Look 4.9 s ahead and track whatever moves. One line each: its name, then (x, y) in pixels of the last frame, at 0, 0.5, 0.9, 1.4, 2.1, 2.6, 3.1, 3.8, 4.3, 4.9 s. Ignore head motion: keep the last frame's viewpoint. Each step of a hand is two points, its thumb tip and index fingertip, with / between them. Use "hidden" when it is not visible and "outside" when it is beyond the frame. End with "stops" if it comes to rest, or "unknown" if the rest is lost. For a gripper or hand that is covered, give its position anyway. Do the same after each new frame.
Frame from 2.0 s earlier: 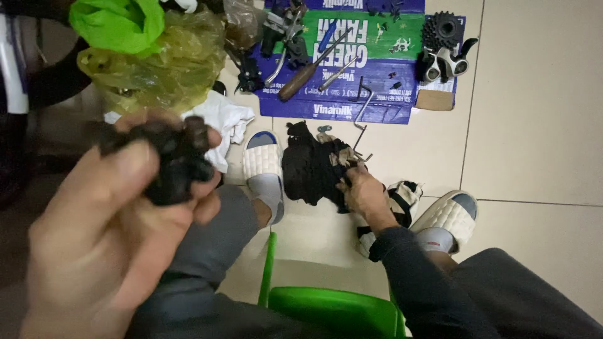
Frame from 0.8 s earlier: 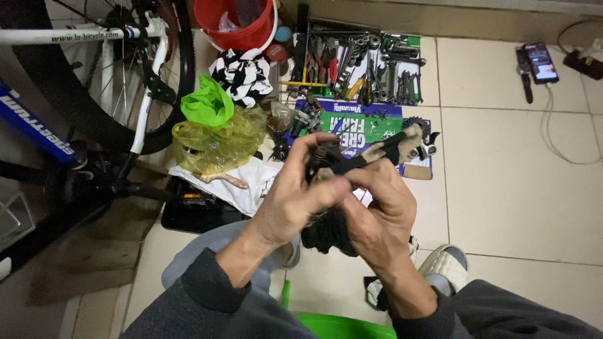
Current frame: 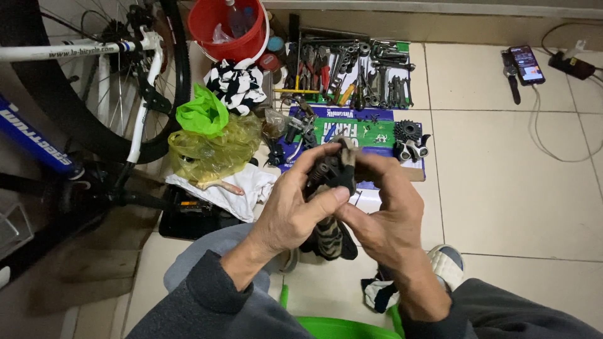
black bicycle brake caliper: (325, 173) (325, 179) (322, 183) (321, 188) (340, 180) (343, 191) (338, 201) (328, 211) (335, 207) (338, 207)
dirty black and beige striped rag: (337, 202) (339, 195) (338, 205) (339, 205) (350, 204) (349, 212) (347, 220) (342, 221) (345, 221) (348, 220)
left hand: (342, 192)/(341, 149) (350, 204)/(342, 157) (351, 204)/(344, 156) (345, 207)/(335, 161) (352, 207)/(354, 146) (336, 184)/(358, 158) (336, 204)/(353, 159) (331, 164)/(349, 182) (318, 160)/(345, 189) (331, 166)/(358, 192)
right hand: (332, 197)/(354, 156) (343, 201)/(348, 176) (344, 204)/(347, 195) (340, 207)/(350, 207) (345, 213)/(358, 159) (338, 220)/(357, 167) (341, 237)/(349, 175) (318, 246)/(336, 183) (324, 241)/(348, 179) (332, 237)/(346, 182)

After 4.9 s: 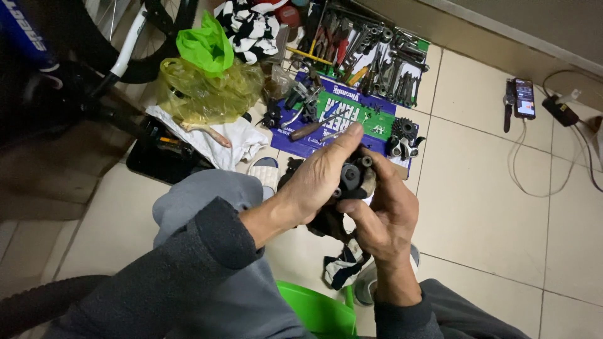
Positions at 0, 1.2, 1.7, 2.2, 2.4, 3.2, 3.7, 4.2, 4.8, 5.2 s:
black bicycle brake caliper: (351, 176) (359, 182) (359, 180) (361, 179) (362, 179) (365, 173) (367, 178) (365, 181) (366, 179) (360, 180)
dirty black and beige striped rag: (358, 191) (369, 194) (368, 195) (368, 193) (368, 193) (382, 184) (385, 187) (384, 193) (385, 190) (379, 191)
left hand: (358, 131)/(374, 166) (370, 154)/(375, 172) (371, 154)/(377, 167) (371, 158)/(380, 170) (369, 159)/(376, 172) (392, 222)/(371, 162) (371, 203)/(374, 162) (384, 200)/(377, 167) stops
right hand: (338, 205)/(365, 153) (363, 203)/(380, 161) (348, 207)/(379, 163) (367, 201)/(383, 164) (373, 197)/(383, 163) (375, 189)/(388, 158) (377, 192)/(388, 164) (363, 198)/(388, 170) (365, 199)/(391, 164) (358, 204)/(380, 163)

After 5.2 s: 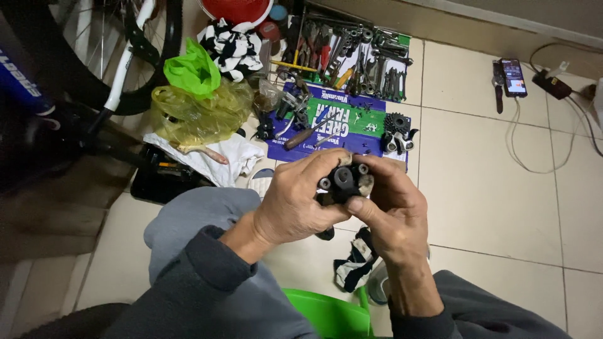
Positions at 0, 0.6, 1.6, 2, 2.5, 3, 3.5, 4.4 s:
black bicycle brake caliper: (343, 178) (345, 165) (242, 154) (266, 151) (290, 139) (319, 141) (329, 153) (333, 158)
dirty black and beige striped rag: (363, 186) (362, 175) (282, 159) (296, 147) (307, 138) (336, 140) stops
black L-shaped hex key: hidden hidden (339, 185) (344, 184) (344, 189) (393, 103) (369, 155) (369, 164)
left hand: (367, 197)/(352, 161) (355, 179)/(351, 143) (278, 183)/(277, 140) (293, 165)/(273, 129) (309, 151)/(290, 122) (325, 148)/(319, 118) (332, 161)/(329, 123) (331, 165)/(330, 131)
right hand: (346, 202)/(361, 160) (374, 186)/(374, 134) (341, 201)/(342, 199) (336, 198)/(336, 199) (354, 193)/(349, 189) (404, 107)/(401, 102) (402, 160)/(396, 149) (402, 172)/(392, 174)

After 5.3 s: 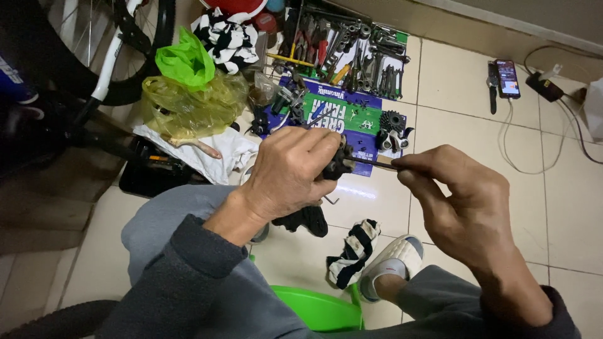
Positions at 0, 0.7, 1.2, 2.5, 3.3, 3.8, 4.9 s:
black bicycle brake caliper: (336, 162) (354, 198) (361, 192) (360, 191) (359, 186) (363, 187) (370, 187)
dirty black and beige striped rag: (341, 149) (364, 206) (367, 196) (369, 196) (374, 187) (379, 190) (386, 194)
black L-shaped hex key: (375, 164) (396, 198) (402, 196) (413, 187) (409, 176) (410, 184) (406, 188)
left hand: (331, 174)/(336, 143) (350, 214)/(352, 189) (354, 206)/(354, 181) (366, 207)/(363, 175) (376, 198)/(364, 173) (382, 201)/(368, 173) (385, 197)/(382, 178)
right hand: (406, 172)/(395, 162) (446, 196)/(415, 193) (426, 204)/(427, 175) (362, 210)/(371, 166) (361, 202)/(372, 165) (361, 199)/(372, 161) (370, 198)/(371, 160)

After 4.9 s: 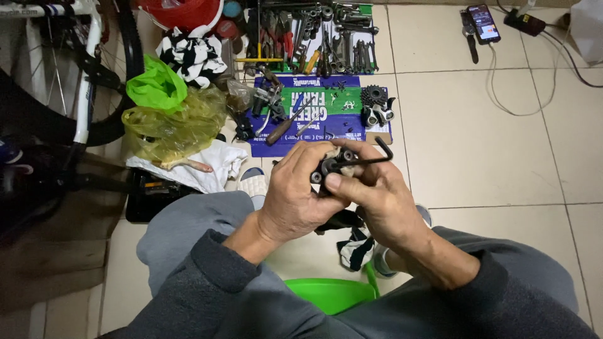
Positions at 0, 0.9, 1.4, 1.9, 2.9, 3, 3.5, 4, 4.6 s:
black bicycle brake caliper: (332, 168) (342, 163) (364, 171) (362, 170) (363, 170) (364, 168) (356, 174) (346, 162) (329, 151)
dirty black and beige striped rag: (349, 170) (356, 167) (340, 191) (340, 192) (346, 200) (347, 200) (348, 205) (342, 202) (333, 187)
black L-shaped hex key: (369, 160) (377, 162) (352, 216) (353, 207) (382, 206) (386, 206) (392, 202) (384, 182) (364, 161)
left hand: (345, 173)/(337, 156) (356, 182)/(346, 145) (342, 172)/(355, 152) (341, 166)/(351, 153) (354, 154)/(362, 132) (354, 155)/(362, 134) (356, 163)/(357, 149) (352, 148)/(346, 140) (340, 141)/(331, 137)
right hand: (333, 178)/(333, 141) (343, 175)/(341, 135) (353, 198)/(362, 139) (350, 193)/(360, 146) (357, 186)/(364, 141) (357, 185)/(364, 141) (353, 193)/(355, 127) (348, 184)/(350, 123) (382, 157)/(366, 157)

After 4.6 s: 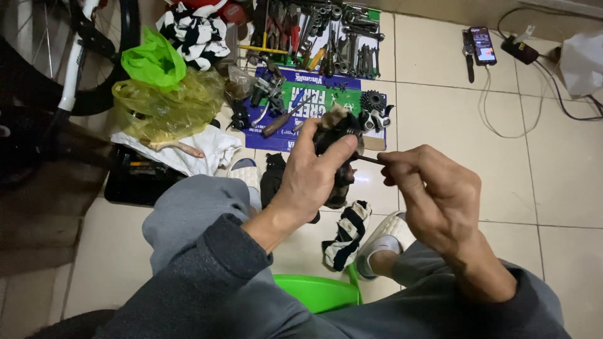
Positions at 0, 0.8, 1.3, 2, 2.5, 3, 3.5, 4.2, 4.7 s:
black bicycle brake caliper: (339, 147) (353, 154) (350, 156) (355, 165) (357, 156) (338, 149) (340, 153) (354, 163) (354, 169)
dirty black and beige striped rag: (339, 184) (368, 142) (365, 141) (348, 194) (355, 188) (365, 161) (374, 162) (369, 167) (373, 169)
black L-shaped hex key: (375, 161) (374, 188) (368, 183) (375, 167) (384, 158) (406, 152) hidden hidden hidden
left hand: (353, 138)/(343, 133) (371, 160)/(360, 134) (368, 161)/(357, 137) (372, 153)/(364, 145) (358, 135)/(354, 148) (328, 125)/(334, 138) (328, 131)/(345, 141) (355, 134)/(355, 150) (356, 137)/(370, 141)
right hand: (394, 159)/(377, 157) (385, 202)/(371, 213) (369, 192)/(356, 183) (389, 169)/(379, 171) (369, 165)/(369, 158) (394, 163)/(395, 165) (363, 192)/(363, 189) (360, 190)/(375, 139) (368, 200)/(379, 144)

